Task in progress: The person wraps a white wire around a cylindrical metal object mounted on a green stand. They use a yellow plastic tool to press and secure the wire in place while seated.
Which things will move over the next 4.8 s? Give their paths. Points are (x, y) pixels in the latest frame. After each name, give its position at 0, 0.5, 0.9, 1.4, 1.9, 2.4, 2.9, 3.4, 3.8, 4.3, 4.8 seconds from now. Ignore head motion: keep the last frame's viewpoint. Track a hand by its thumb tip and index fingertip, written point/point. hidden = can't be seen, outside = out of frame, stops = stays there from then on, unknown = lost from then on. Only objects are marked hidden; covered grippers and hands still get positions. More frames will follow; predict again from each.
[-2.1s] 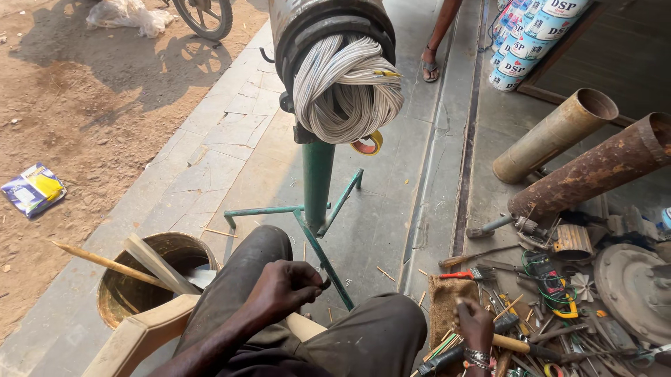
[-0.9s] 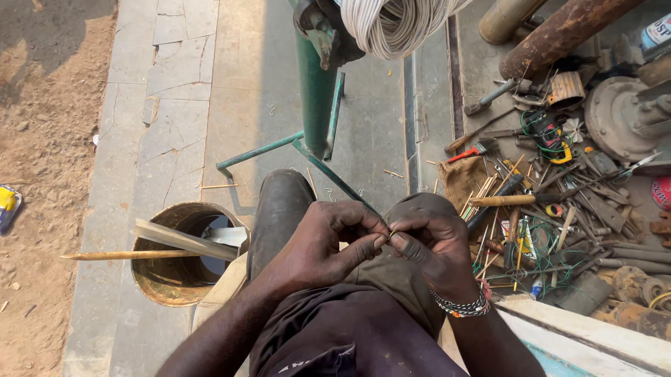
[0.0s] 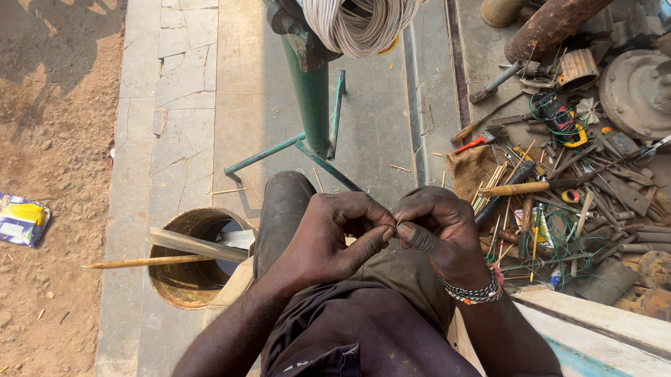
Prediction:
black tape strip with yellow backing: (396, 224) (397, 223) (391, 224) (387, 211) (392, 213) (387, 214) (384, 215) (384, 216) (386, 215) stops
left hand: (389, 233)/(389, 228) (390, 233)/(389, 229) (383, 232)/(385, 228) (383, 215)/(380, 213) (385, 219)/(385, 213) (382, 221)/(383, 213) (380, 221)/(378, 216) (380, 223)/(379, 216) (383, 224)/(379, 217) (383, 225)/(379, 216) (380, 220)/(378, 216)
right hand: (403, 230)/(403, 220) (402, 228)/(402, 220) (398, 230)/(401, 222) (392, 216)/(395, 207) (395, 216)/(393, 209) (392, 219)/(394, 211) (389, 223)/(389, 214) (391, 223)/(389, 213) (389, 220)/(390, 212) (390, 223)/(389, 213) (396, 221)/(392, 213)

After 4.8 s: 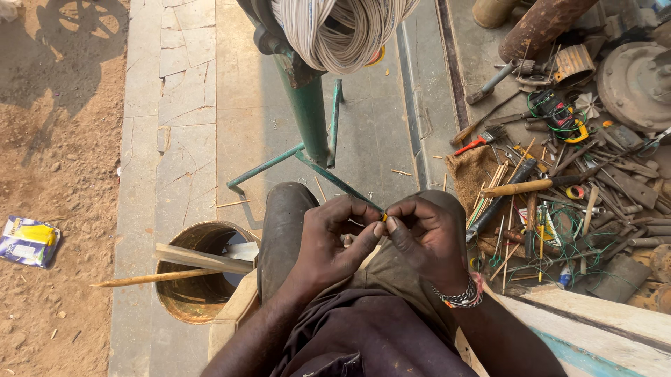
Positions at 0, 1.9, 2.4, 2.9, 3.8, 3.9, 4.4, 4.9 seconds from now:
black tape strip with yellow backing: (384, 217) (229, 287) (327, 213) (339, 153) (349, 144) (350, 140) (327, 71) (318, 78)
left hand: (375, 226)/(373, 222) (260, 302)/(253, 294) (320, 192)/(312, 186) (324, 140)/(319, 139) (304, 109)/(306, 57) (315, 86)/(313, 44) (299, 23)/(295, 13) (294, 10)/outside
right hand: (392, 226)/(388, 218) (419, 278)/(427, 262) (326, 192)/(312, 184) (354, 156)/(340, 155) (362, 134)/(354, 123) (361, 116)/(351, 104) (338, 23)/(329, 17) (322, 22)/(312, 19)

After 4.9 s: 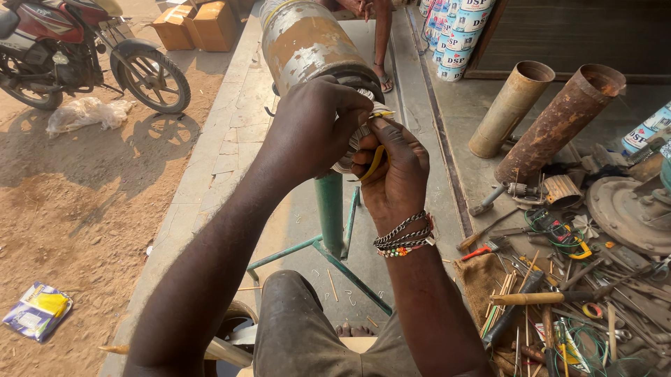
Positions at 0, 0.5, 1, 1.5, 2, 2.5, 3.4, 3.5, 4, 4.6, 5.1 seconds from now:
black tape strip with yellow backing: (374, 160) (375, 163) (376, 163) (386, 145) (426, 222) (391, 128) (388, 107) (388, 108) (399, 148) (373, 80) (377, 131)
left hand: (365, 111)/(370, 105) (363, 111)/(370, 105) (372, 116)/(376, 109) (371, 114)/(371, 112) (373, 94)/(371, 98) (366, 90)/(354, 93) (374, 99)/(381, 97) (379, 98)/(384, 95) (378, 101)/(382, 98) (366, 113)/(355, 113) (362, 118)/(358, 116)
right hand: (383, 122)/(376, 119) (386, 119)/(375, 122) (387, 121)/(376, 119) (397, 168)/(388, 180) (436, 232)/(425, 226) (403, 135)/(396, 133) (401, 116)/(391, 129) (400, 114)/(391, 123) (417, 186)/(409, 199) (386, 80)/(383, 79) (441, 107)/(449, 86)

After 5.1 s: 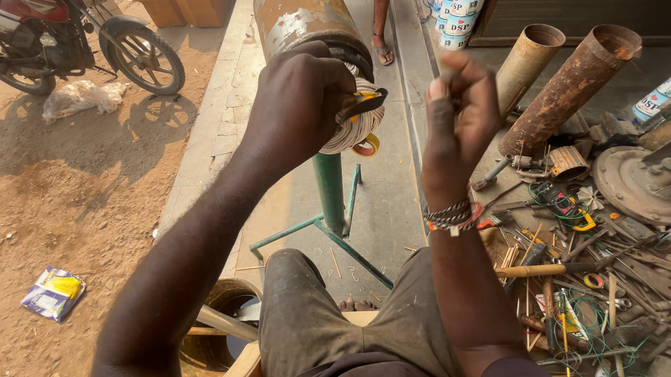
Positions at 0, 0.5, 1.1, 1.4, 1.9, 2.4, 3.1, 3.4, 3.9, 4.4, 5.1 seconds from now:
black tape strip with yellow backing: (366, 104) (377, 119) (385, 89) (388, 83) (400, 69) (395, 82) (386, 98) (410, 127) (353, 54) (371, 58) (405, 48)
left hand: (349, 91)/(346, 89) (340, 86)/(349, 92) (341, 80)/(351, 87) (351, 77)/(362, 81) (382, 72)/(380, 71) (382, 74)/(381, 73) (373, 73)/(375, 78) (369, 73)/(372, 80) (365, 92)/(356, 84) (355, 82)/(359, 82) (372, 84)/(379, 81)
right hand: (429, 74)/(438, 52) (360, 116)/(391, 107) (420, 76)/(424, 71) (363, 95)/(378, 92) (382, 104)/(403, 91) (369, 112)/(395, 104) (387, 107)/(397, 103) (435, 153)/(440, 155) unknown

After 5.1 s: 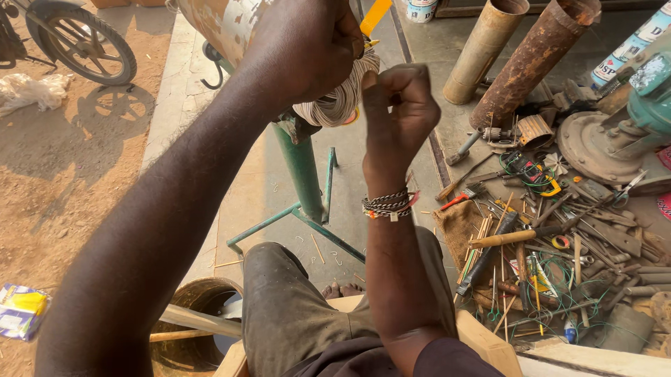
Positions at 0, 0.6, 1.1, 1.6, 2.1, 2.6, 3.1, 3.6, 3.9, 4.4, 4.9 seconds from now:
black tape strip with yellow backing: (372, 21) (363, 43) (358, 50) (364, 54) (382, 88) (364, 80) (408, 100) (343, 1) (329, 11) (346, 100) (359, 88)
left hand: (340, 62)/(348, 58) (344, 46)/(340, 41) (346, 59)/(335, 42) (342, 58)/(338, 47) (340, 47)/(339, 48) (345, 48)/(340, 49) (348, 53)/(339, 54) (334, 75)/(333, 37) (326, 78)/(326, 59) (298, 89)/(304, 76) (314, 77)/(320, 65)
right hand: (360, 74)/(376, 83) (351, 48)/(363, 35) (351, 49)/(360, 27) (350, 68)/(378, 44) (358, 119)/(366, 111) (366, 92)/(362, 99) (446, 130)/(425, 139) outside/(360, 18) outside/(333, 4) (308, 101)/(329, 70) (318, 85)/(353, 66)

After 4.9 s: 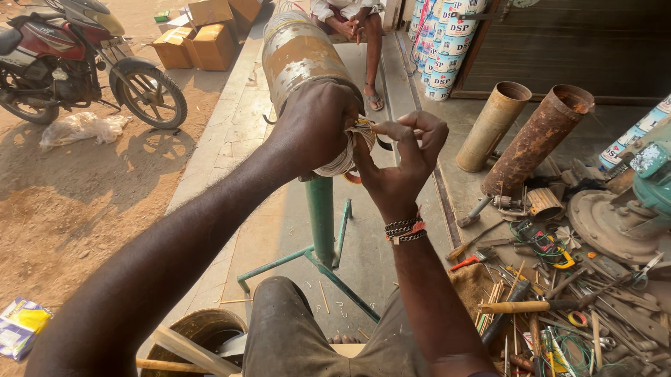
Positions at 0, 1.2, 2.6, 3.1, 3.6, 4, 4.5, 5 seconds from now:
black tape strip with yellow backing: (382, 140) (388, 121) (381, 117) (396, 190) (382, 159) (370, 135) (381, 151) (401, 108)
left hand: (346, 128)/(351, 119) (364, 119)/(366, 121) (364, 112)/(369, 113) (362, 111)/(367, 114) (342, 142)/(354, 120) (346, 121)/(345, 120) (354, 124)/(353, 121) (358, 120)/(358, 120)
right hand: (349, 135)/(379, 123) (391, 123)/(407, 101) (366, 143)/(396, 130) (410, 227)/(417, 226) unknown

